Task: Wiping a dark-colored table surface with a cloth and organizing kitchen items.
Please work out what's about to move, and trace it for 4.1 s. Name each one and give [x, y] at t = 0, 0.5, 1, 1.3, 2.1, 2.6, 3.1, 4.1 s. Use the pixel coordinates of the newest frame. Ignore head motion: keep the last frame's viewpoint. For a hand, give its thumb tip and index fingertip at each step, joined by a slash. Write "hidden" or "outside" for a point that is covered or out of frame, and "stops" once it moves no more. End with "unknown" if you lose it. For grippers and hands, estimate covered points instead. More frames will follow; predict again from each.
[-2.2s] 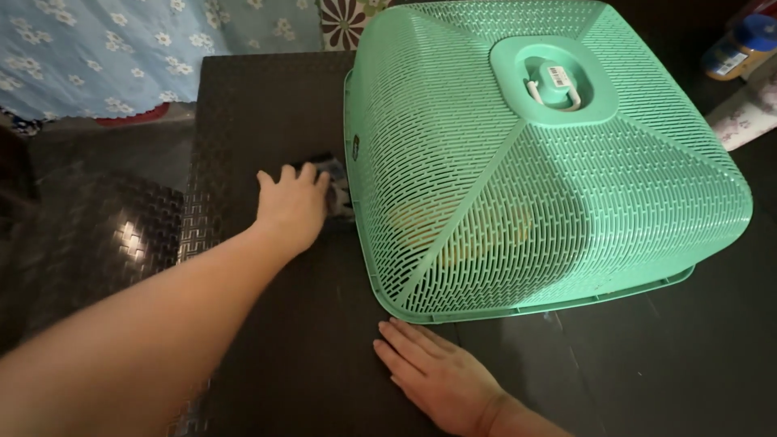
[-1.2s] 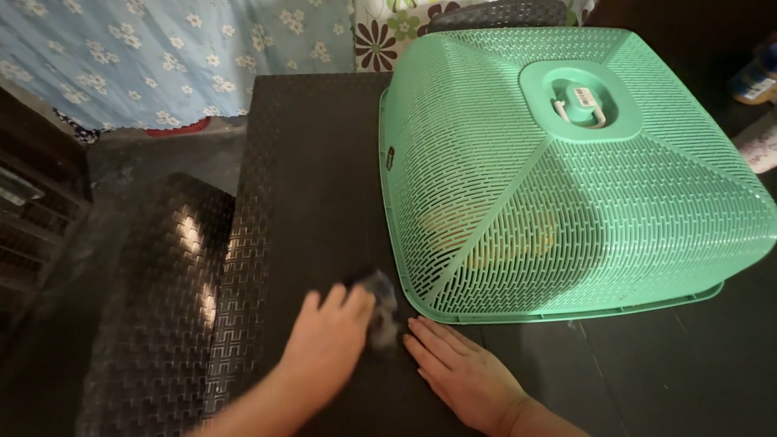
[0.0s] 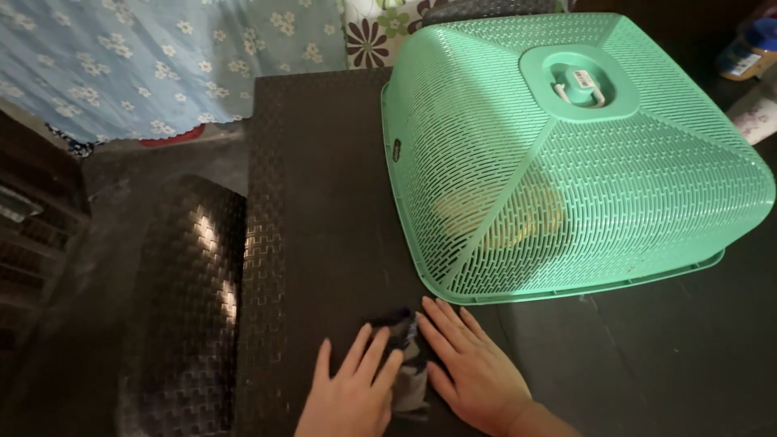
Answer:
blue and gray plaid cloth: [402, 362] [389, 239] [339, 326] [322, 290] [273, 312] [279, 299] [281, 281] [268, 171]
left hand: [385, 390]/[394, 345] [379, 262]/[379, 225] [342, 350]/[317, 305] [321, 315]/[293, 270] [268, 349]/[258, 287] [274, 331]/[262, 269] [284, 312]/[261, 259] [263, 190]/[247, 149]
right hand: [428, 367]/[422, 316] [433, 357]/[424, 308] [433, 351]/[424, 302] [429, 344]/[422, 300] [354, 329]/[360, 287] [350, 330]/[354, 288] [358, 327]/[363, 285] [336, 307]/[344, 266]

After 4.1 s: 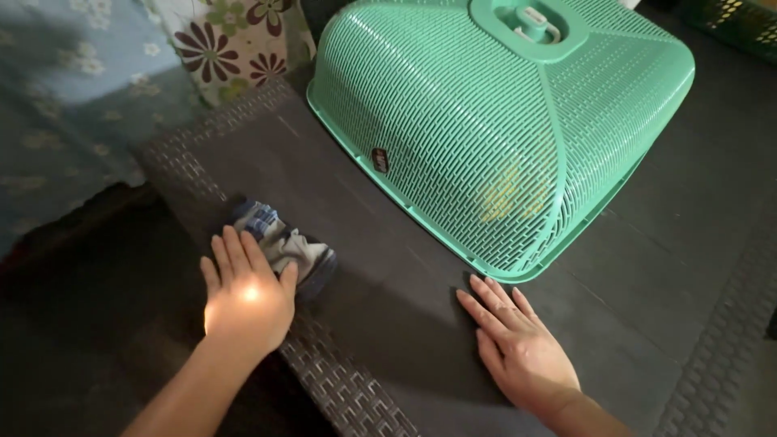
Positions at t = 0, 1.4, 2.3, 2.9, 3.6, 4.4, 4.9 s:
blue and gray plaid cloth: [283, 245] [311, 243] [363, 312] [334, 275] [432, 347] [412, 273] [381, 251]
left hand: [292, 269]/[241, 234] [317, 269]/[272, 229] [372, 347]/[331, 294] [334, 303]/[294, 253] [432, 392]/[417, 326] [406, 350]/[403, 283] [331, 297]/[344, 235]
right hand: [480, 334]/[461, 291] [495, 324]/[479, 282] [492, 322]/[477, 280] [496, 325]/[478, 283] [492, 329]/[478, 286] [409, 337]/[415, 283] [362, 301]/[378, 250]

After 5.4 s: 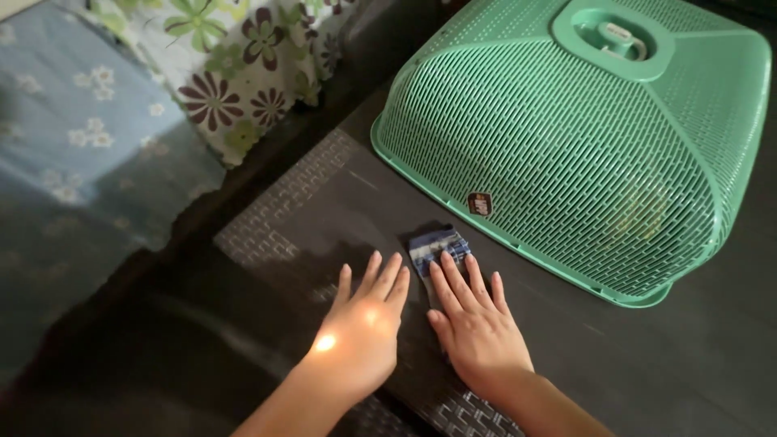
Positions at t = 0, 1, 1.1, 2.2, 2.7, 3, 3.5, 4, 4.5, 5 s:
blue and gray plaid cloth: [442, 261] [433, 232] [441, 231] [396, 177] [361, 152] [399, 178] [365, 149] [352, 143] [350, 150] [341, 139]
left hand: [384, 325]/[400, 270] [393, 313]/[394, 264] [390, 316]/[391, 271] [424, 246]/[429, 184] [406, 182]/[378, 137] [438, 217]/[411, 162] [405, 181]/[390, 142] [377, 168]/[366, 132] [388, 175]/[359, 136] [369, 161]/[354, 121]
right hand: [433, 316]/[436, 265] [425, 284]/[434, 235] [430, 282]/[441, 234] [405, 239]/[414, 199] [485, 262]/[500, 225] [492, 266]/[505, 229] [496, 278]/[509, 239] [494, 278]/[506, 239] [496, 281]/[510, 240] [500, 281]/[510, 241]

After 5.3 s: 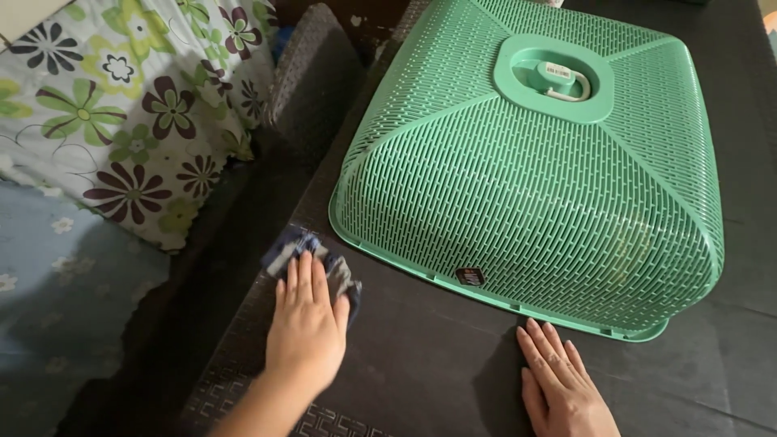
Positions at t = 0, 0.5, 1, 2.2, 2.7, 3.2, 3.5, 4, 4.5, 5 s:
blue and gray plaid cloth: [311, 267] [311, 283] [306, 276] [338, 278] [376, 298] [387, 297] [385, 306] stops
left hand: [343, 292]/[313, 256] [345, 306]/[312, 263] [337, 318]/[310, 270] [366, 322]/[347, 269] [403, 355]/[383, 295] [354, 345]/[371, 299] [332, 320]/[350, 271] [330, 322]/[349, 272] [334, 326]/[353, 277] [334, 314]/[348, 260]
right hand: [527, 372]/[525, 329] [525, 370]/[522, 327] [526, 373]/[523, 330] [523, 373]/[521, 327] [503, 359]/[507, 323] [357, 341]/[374, 297] [355, 339]/[374, 299] [353, 338]/[373, 301] [357, 339]/[374, 302] [374, 350]/[379, 308]

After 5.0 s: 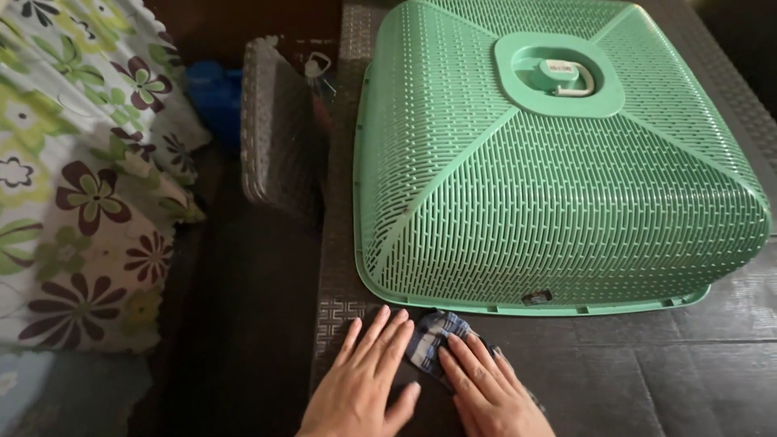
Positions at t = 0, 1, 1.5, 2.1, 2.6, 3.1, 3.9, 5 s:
blue and gray plaid cloth: [449, 347] [415, 341] [409, 337] [416, 337] [411, 334] [403, 326] [407, 334] [430, 326]
green plastic mesh food cover: [556, 155] [556, 155] [556, 155] [556, 155] [556, 155] [556, 155] [556, 155] [567, 143]
left hand: [412, 385]/[400, 318] [357, 314]/[346, 287] [358, 312]/[344, 289] [361, 310]/[347, 290] [360, 318]/[345, 295] [379, 319]/[347, 295] [380, 319]/[346, 290] [415, 293]/[376, 217]
right hand: [458, 396]/[447, 352] [442, 374]/[403, 347] [435, 367]/[404, 346] [443, 371]/[411, 354] [443, 365]/[405, 342] [435, 361]/[394, 337] [434, 372]/[398, 352] [422, 367]/[394, 344]

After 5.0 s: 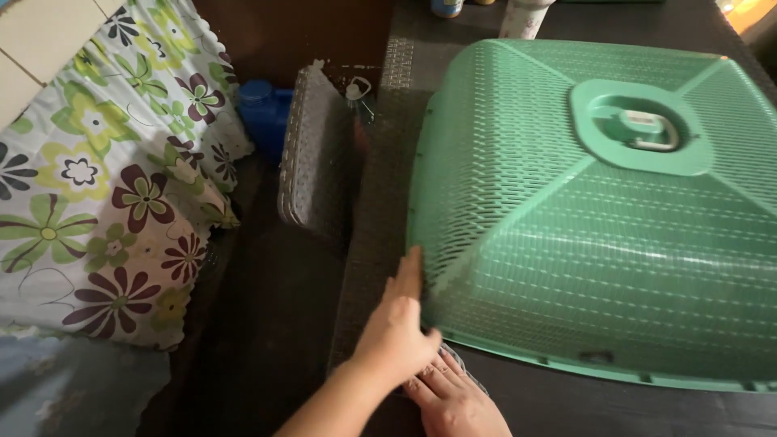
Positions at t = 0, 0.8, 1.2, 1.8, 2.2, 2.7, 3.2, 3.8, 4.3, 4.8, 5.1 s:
blue and gray plaid cloth: [444, 361] [422, 364] [428, 350] [420, 349] [408, 343] [430, 367] [423, 358] [433, 334] [513, 378] [413, 359] [446, 364]
left hand: [435, 326]/[407, 244] [404, 297]/[383, 256] [389, 278]/[383, 254] [393, 283]/[386, 259] [392, 283]/[384, 259] [389, 285]/[384, 259] [390, 283]/[386, 260] [401, 295]/[389, 260] stops
right hand: [430, 401]/[406, 372] [412, 411]/[397, 368] [390, 370]/[384, 333] [411, 382]/[385, 336] [423, 383]/[396, 341] [468, 409]/[439, 367] [447, 398]/[419, 353] [420, 376]/[392, 326] [535, 424]/[507, 369] [413, 402]/[385, 352] [474, 410]/[448, 362]

